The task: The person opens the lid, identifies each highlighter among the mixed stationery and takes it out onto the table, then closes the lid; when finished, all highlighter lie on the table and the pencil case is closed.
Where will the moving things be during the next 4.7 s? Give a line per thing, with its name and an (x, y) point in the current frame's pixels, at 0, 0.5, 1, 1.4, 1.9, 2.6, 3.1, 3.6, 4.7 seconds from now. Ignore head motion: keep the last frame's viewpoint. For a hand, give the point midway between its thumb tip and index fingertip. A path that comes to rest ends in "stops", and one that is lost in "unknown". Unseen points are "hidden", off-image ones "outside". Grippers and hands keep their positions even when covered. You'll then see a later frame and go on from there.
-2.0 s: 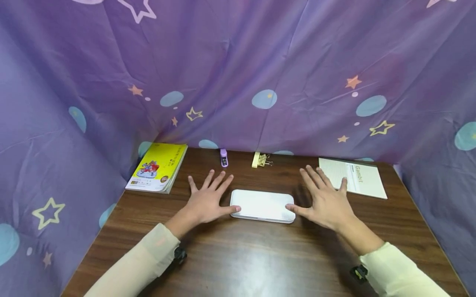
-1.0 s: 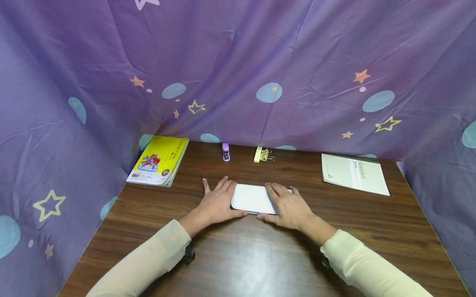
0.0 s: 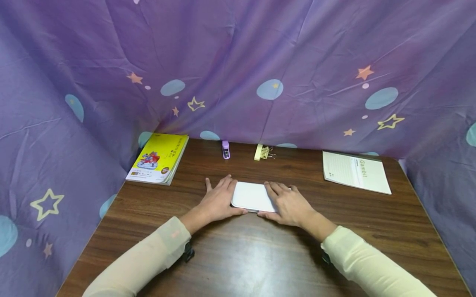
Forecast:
right hand: (268, 196) (268, 196) (268, 195) (269, 193) (270, 186) (275, 174) (276, 193) (275, 193) (272, 194)

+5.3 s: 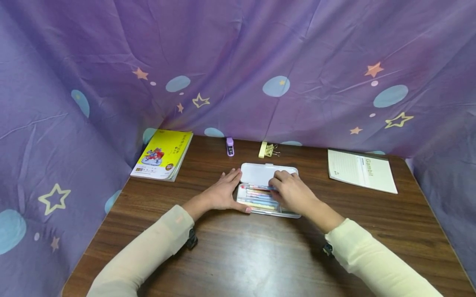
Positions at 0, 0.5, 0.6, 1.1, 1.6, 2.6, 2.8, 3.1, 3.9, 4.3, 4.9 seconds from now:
blue highlighter: hidden (286, 186) (298, 187) (329, 190) (331, 193) stops
right hand: (277, 188) (294, 187) (301, 187) (331, 190) (334, 192) (311, 186) (293, 189) (275, 195) (272, 189) (274, 186) (284, 182)

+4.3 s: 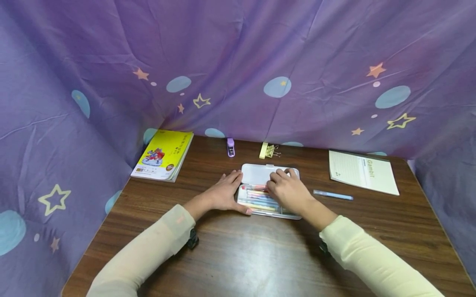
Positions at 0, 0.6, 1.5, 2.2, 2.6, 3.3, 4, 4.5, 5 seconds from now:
orange highlighter: hidden (281, 183) (305, 186) (327, 194) (332, 197) stops
right hand: (275, 187) (285, 183) (307, 187) (330, 195) (335, 198) (337, 197) (308, 193) (276, 193) (274, 195)

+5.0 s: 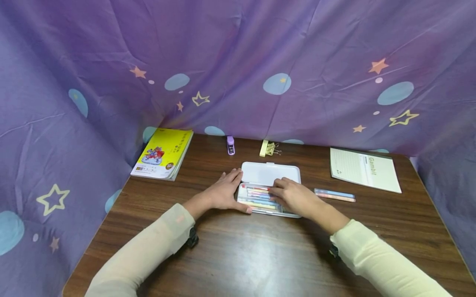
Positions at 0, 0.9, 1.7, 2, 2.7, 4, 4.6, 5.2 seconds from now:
blue highlighter: hidden (269, 187) (297, 184) (311, 186) (335, 196) (337, 201) stops
right hand: (275, 194) (279, 191) (305, 185) (318, 186) (340, 196) (338, 195) (283, 191) (275, 193)

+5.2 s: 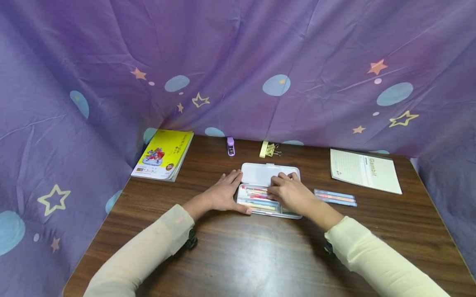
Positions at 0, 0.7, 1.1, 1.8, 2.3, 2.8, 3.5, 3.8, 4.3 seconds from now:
pink highlighter: hidden hidden (272, 192) (284, 189) (304, 187) (329, 200) (338, 206) stops
right hand: (274, 194) (275, 194) (277, 192) (292, 189) (313, 188) (338, 200) (346, 208) (345, 207) (332, 200)

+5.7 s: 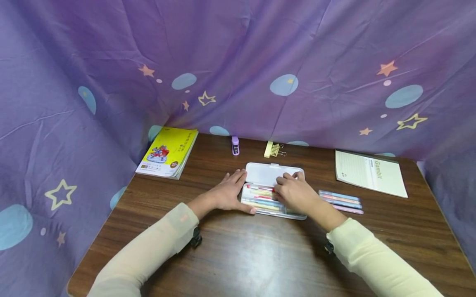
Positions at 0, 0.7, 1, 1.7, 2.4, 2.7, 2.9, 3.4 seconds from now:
yellow highlighter: (271, 192) (279, 192) (291, 193) (325, 202) (343, 213) stops
right hand: (282, 195) (292, 190) (303, 192) (335, 202) (358, 215) stops

